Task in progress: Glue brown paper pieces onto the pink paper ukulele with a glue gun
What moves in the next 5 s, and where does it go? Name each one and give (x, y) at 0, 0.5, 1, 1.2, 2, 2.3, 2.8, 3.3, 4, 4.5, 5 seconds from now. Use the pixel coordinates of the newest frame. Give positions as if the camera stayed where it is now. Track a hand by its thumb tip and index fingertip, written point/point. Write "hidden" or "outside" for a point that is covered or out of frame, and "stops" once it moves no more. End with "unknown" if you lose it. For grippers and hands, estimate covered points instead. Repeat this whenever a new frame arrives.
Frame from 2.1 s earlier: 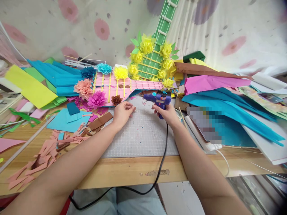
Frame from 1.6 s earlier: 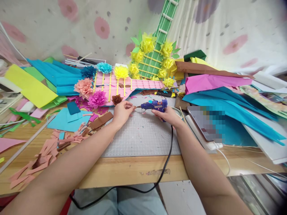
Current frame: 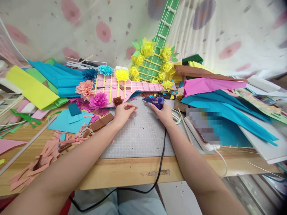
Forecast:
small brown paper petal: (135, 109) (140, 107) (140, 109) (142, 109) (122, 106) (120, 104) (119, 104) (119, 103) (119, 106) hidden hidden
left hand: (136, 108)/(135, 107) (139, 108)/(138, 106) (140, 108)/(140, 107) (139, 105)/(138, 104) (117, 103)/(123, 87) (118, 101)/(121, 83) (117, 102)/(120, 84) (117, 102)/(120, 85) (111, 95)/(114, 79) (110, 93)/(113, 81) (98, 84)/(101, 78)
right hand: (150, 104)/(156, 103) (141, 109)/(143, 107) (140, 109)/(141, 108) (143, 108)/(145, 108) (121, 110)/(124, 103) (119, 108)/(124, 103) (118, 109)/(119, 105) (117, 108)/(121, 101) (122, 109)/(126, 101) (124, 107)/(125, 103) (159, 92)/(162, 94)

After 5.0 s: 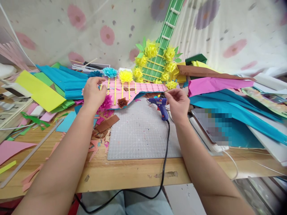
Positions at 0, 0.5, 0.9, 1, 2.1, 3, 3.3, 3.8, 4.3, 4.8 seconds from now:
purple glue gun: (159, 103) (161, 102) (159, 102) (158, 102) (160, 101) (163, 100) (164, 101) (165, 101) (161, 101) (168, 102)
left hand: (104, 86)/(106, 80) (103, 81)/(106, 83) (118, 88)/(116, 91) (123, 91)/(119, 92) (125, 89)/(125, 92) (141, 111)/(142, 111) (137, 108)/(141, 107) (140, 110)/(140, 111) (140, 108)/(139, 109) (142, 106)/(141, 108)
right hand: (165, 93)/(168, 94) (155, 102)/(160, 99) (153, 108)/(154, 108) (153, 108)/(153, 107) (154, 106)/(153, 104) (155, 103)/(156, 105) (155, 104)/(158, 106) (157, 104)/(156, 105) (153, 105)/(155, 107) (159, 100)/(160, 95)

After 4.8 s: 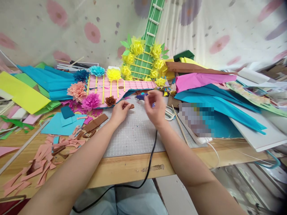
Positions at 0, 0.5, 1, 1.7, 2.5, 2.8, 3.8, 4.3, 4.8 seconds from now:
right hand: (144, 98)/(146, 93) (132, 106)/(134, 102) (131, 105)/(133, 103) (131, 105)/(133, 104) (134, 104)/(135, 106) stops

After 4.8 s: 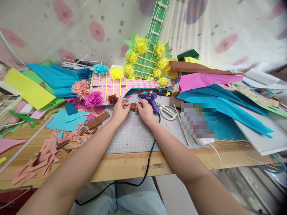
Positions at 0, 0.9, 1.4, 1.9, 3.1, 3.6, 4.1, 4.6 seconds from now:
purple glue gun: (150, 97) (150, 97) (150, 97) (150, 97) (150, 97) (150, 97) (157, 94) (151, 101)
right hand: (136, 102)/(136, 107) (136, 102)/(137, 105) (135, 104)/(136, 107) (135, 104)/(136, 107) (135, 106)/(136, 100) (156, 92)/(163, 87) (152, 98)/(152, 101) (147, 106)/(152, 110)

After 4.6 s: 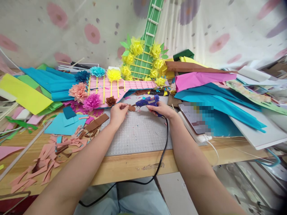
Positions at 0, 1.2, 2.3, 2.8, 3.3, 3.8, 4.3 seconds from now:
small brown paper petal: (132, 108) (131, 108) (132, 109) (133, 108) (131, 107) (125, 95) (120, 97)
left hand: (129, 106)/(129, 107) (129, 107)/(129, 107) (130, 107)/(129, 92) (131, 109)/(132, 93) (129, 108)/(129, 95) (118, 102)/(119, 100) (113, 101)/(114, 102)
right hand: (145, 106)/(151, 111) (145, 106)/(151, 110) (147, 98)/(150, 92) (136, 109)/(133, 104) (134, 109)/(135, 103) (128, 96)/(131, 90) (120, 97)/(124, 93)

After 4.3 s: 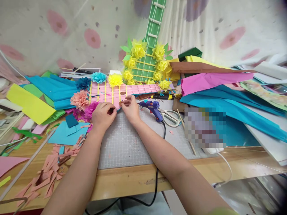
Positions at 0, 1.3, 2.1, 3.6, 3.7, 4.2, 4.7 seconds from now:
purple glue gun: (152, 106) (152, 106) (152, 106) (151, 106) (151, 106) (158, 107) (151, 113)
small brown paper petal: (122, 103) (116, 105) (116, 106) hidden hidden hidden hidden
left hand: (114, 108)/(115, 109) (113, 109)/(114, 110) (113, 109)/(114, 110) (132, 118)/(133, 118) (133, 118)/(132, 119) (132, 117)/(128, 111) (132, 117)/(126, 111)
right hand: (122, 104)/(126, 99) (117, 108)/(117, 100) (122, 110)/(119, 100) (147, 110)/(151, 111) (147, 110)/(151, 110) (153, 110)/(154, 115) (146, 118)/(154, 121)

